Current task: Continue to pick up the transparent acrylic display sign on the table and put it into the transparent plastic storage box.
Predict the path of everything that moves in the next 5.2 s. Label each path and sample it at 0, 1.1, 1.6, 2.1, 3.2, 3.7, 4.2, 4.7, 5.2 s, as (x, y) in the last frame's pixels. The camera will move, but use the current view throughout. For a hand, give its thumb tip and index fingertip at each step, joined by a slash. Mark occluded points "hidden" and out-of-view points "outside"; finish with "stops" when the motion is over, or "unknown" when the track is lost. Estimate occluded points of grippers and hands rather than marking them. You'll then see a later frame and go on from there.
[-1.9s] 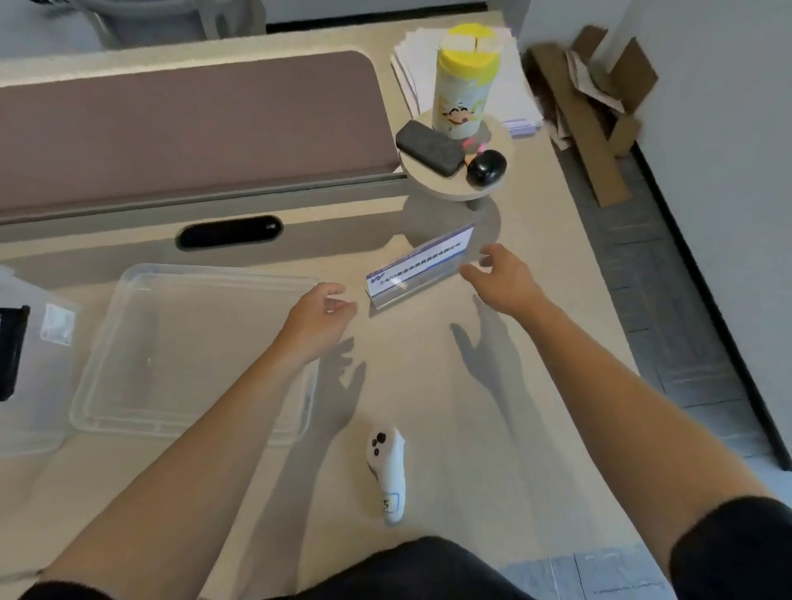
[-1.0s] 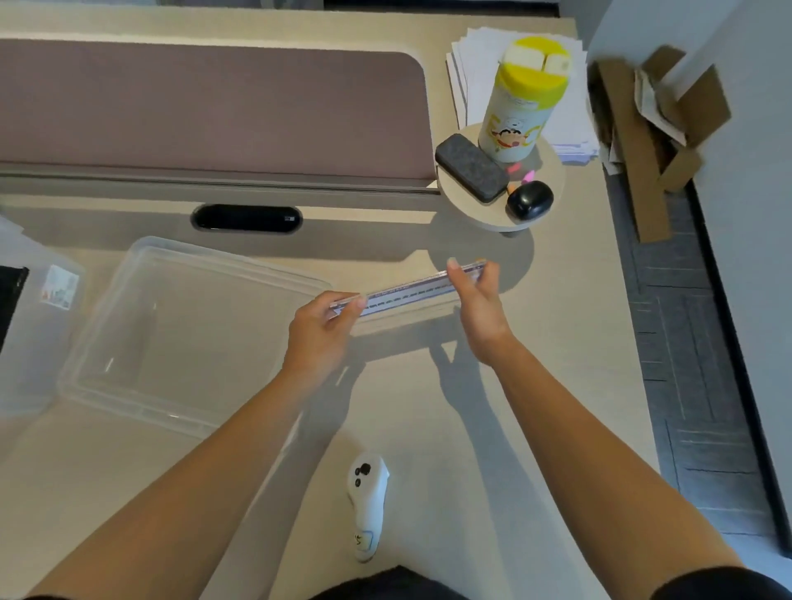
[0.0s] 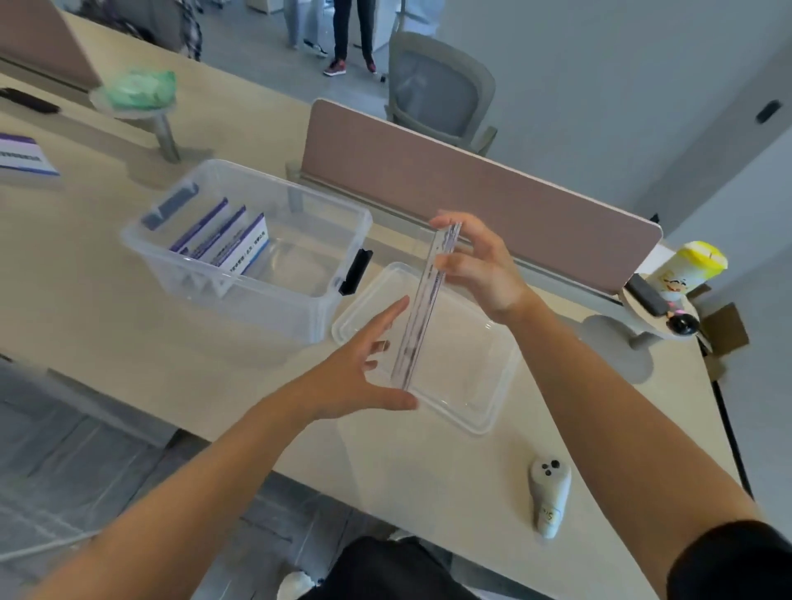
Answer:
acrylic display sign with purple and white card: (423, 306) (286, 198) (274, 216) (275, 254) (264, 250) (258, 248) (257, 234) stops
left hand: (422, 401)/(412, 299) (270, 254)/(280, 198) (189, 223)/(209, 192) (190, 221)/(194, 198) (185, 221)/(191, 210) (185, 219)/(190, 210) (184, 215)/(190, 202) (22, 188)/(28, 189) outside
right hand: (430, 261)/(428, 231) (276, 165)/(298, 158) (265, 170)/(290, 171) (271, 232)/(288, 218) (251, 246)/(272, 226) (243, 246)/(268, 224) (246, 230)/(266, 214) (92, 170)/(108, 180) outside/(10, 148)

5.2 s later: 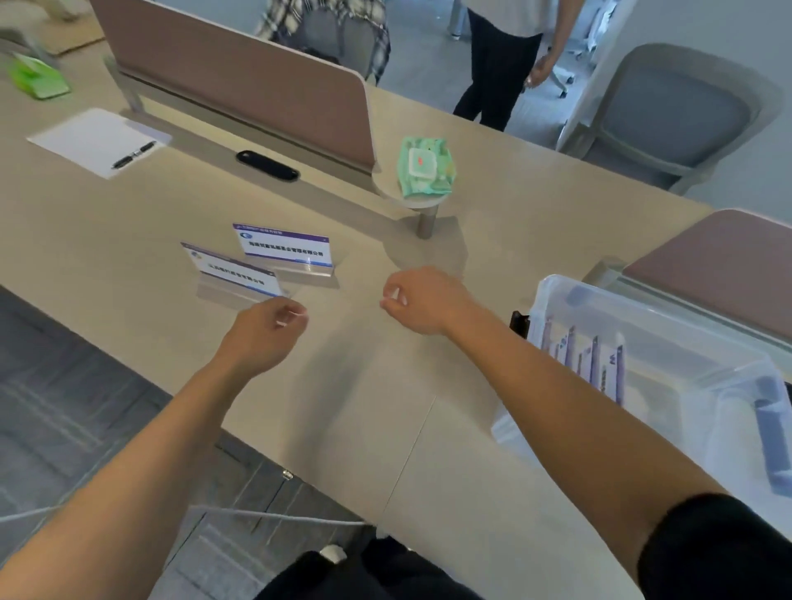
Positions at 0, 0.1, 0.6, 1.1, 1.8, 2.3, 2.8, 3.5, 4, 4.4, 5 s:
acrylic display sign with purple and white card: (235, 273) (235, 273) (235, 273) (256, 281) (369, 292) (452, 267) (512, 318) outside (774, 364) (726, 384) (653, 420)
left hand: (305, 313)/(307, 313) (279, 307)/(282, 306) (217, 277)/(176, 274) (237, 262)/(197, 245) (336, 271)/(331, 275) (425, 249)/(407, 265) (462, 296)/(458, 316) outside outside/(788, 370) (673, 418)/(663, 361) (591, 390)/(569, 333)
right hand: (382, 299)/(385, 298) (361, 296)/(363, 296) (271, 288)/(284, 267) (278, 275)/(283, 277) (402, 272)/(418, 275) (511, 211)/(502, 235) (579, 262)/(576, 294) outside (791, 312)/outside (745, 336)/(740, 304) (652, 385)/(649, 358)

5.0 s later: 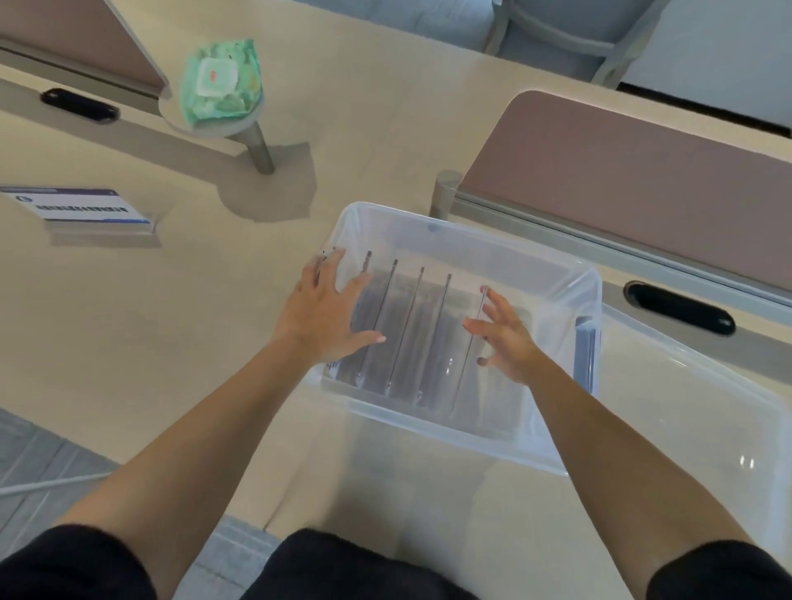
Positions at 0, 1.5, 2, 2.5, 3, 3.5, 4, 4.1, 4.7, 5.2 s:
acrylic display sign with purple and white card: (80, 208) (80, 208) (80, 208) (80, 208) (80, 208) (86, 206) (106, 214) (107, 215) (113, 177) (149, 180)
left hand: (382, 332)/(366, 270) (377, 316)/(361, 289) (363, 307)/(355, 280) (134, 342)/(138, 335) outside (15, 183)/outside (52, 199)/(36, 208) (56, 201)/(45, 209) (31, 172)/(46, 202) (94, 300)/(98, 207)
right hand: (457, 317)/(475, 285) (458, 352)/(463, 315) (471, 328)/(467, 307) (212, 327)/(222, 313) (80, 239)/(97, 231) (103, 194)/(121, 181) (121, 196)/(130, 194) (123, 194)/(133, 191) (68, 111)/(128, 136) (85, 115)/(122, 101)

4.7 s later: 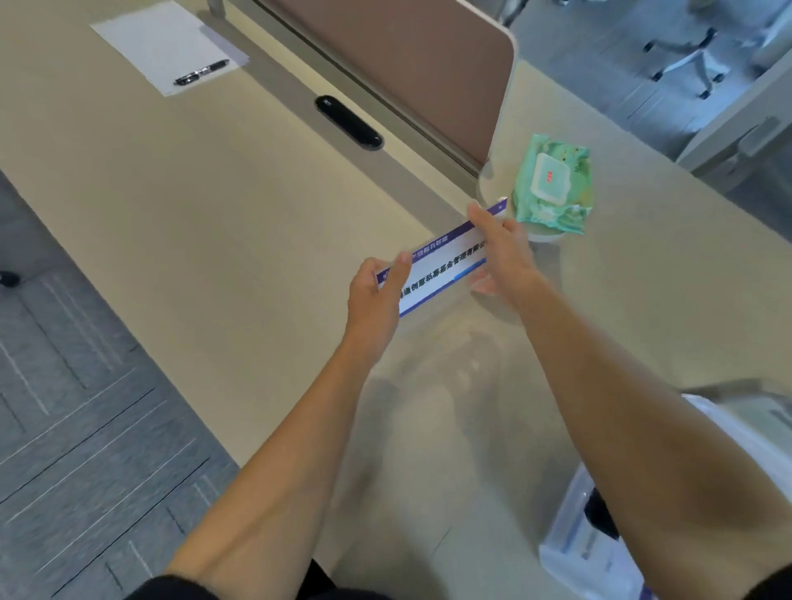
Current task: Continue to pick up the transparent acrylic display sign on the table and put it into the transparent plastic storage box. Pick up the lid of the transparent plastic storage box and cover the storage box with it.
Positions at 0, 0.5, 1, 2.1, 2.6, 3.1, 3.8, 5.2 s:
acrylic display sign with purple and white card: (442, 261) (675, 406) outside outside outside outside outside outside
left hand: (409, 253)/(399, 281) outside/(698, 473) outside (701, 542)/(689, 463) (710, 549)/(697, 470) (698, 548)/(693, 474) (697, 545)/(693, 478) outside
right hand: (467, 203)/(475, 226) (694, 337)/(676, 298) outside outside outside outside outside outside

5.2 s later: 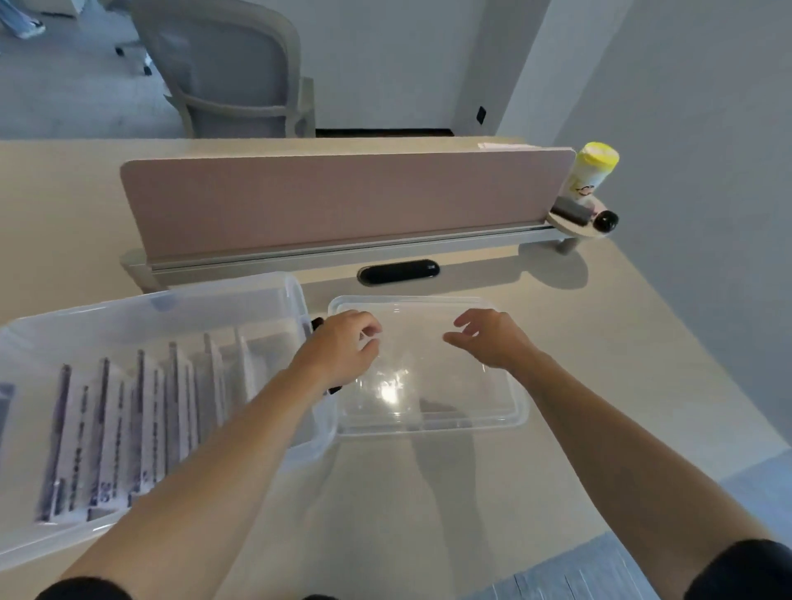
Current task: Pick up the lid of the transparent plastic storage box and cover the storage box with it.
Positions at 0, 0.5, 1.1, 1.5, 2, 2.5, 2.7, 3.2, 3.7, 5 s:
transparent plastic box lid: (423, 365) (423, 365) (429, 356) (439, 349) (440, 357) (460, 319) (468, 335) (482, 432) (544, 436) (117, 434)
left hand: (374, 337)/(378, 330) (391, 352)/(340, 318) (385, 366)/(337, 314) (388, 342)/(341, 298) (401, 351)/(347, 329) (392, 268)/(341, 267) (373, 247)/(345, 268) (405, 437)/(382, 410) (466, 413)/(434, 401) (4, 593)/outside
right hand: (442, 335)/(455, 327) (455, 343)/(463, 298) (449, 346)/(444, 290) (464, 323)/(467, 275) (464, 343)/(498, 304) (529, 266)/(552, 265) (557, 277)/(572, 276) (580, 459)/(571, 426) (630, 447)/(630, 424) (276, 472)/(283, 433)

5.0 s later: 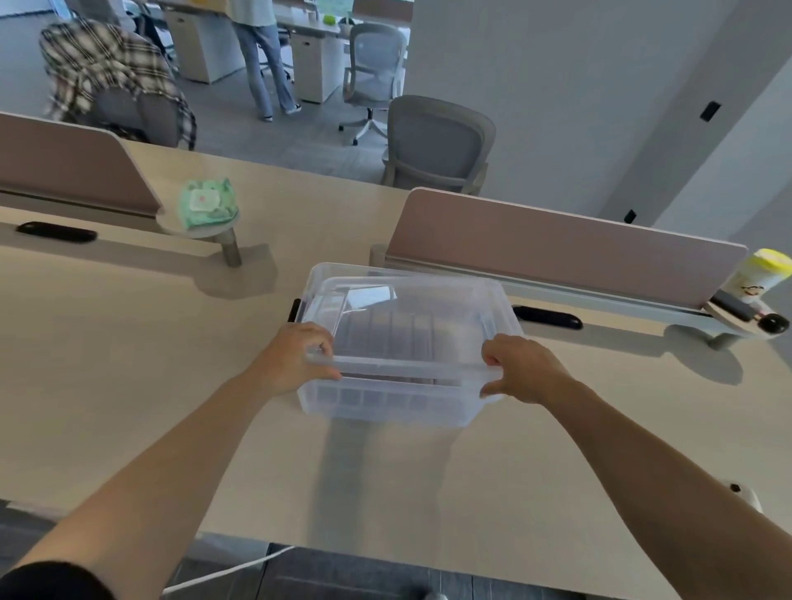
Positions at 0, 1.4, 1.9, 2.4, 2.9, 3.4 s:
transparent plastic box lid: (406, 327) (393, 327) (399, 331) (396, 338) stops
left hand: (344, 382)/(326, 364) (324, 383)/(332, 345) (365, 316)/(354, 303) (386, 313)/(374, 288) (388, 315)/(376, 287) (318, 301)/(282, 311)
right hand: (479, 390)/(493, 365) (459, 402)/(466, 381) (431, 321)/(438, 306) (417, 319)/(421, 294) (409, 322)/(419, 295) (505, 308)/(510, 322)

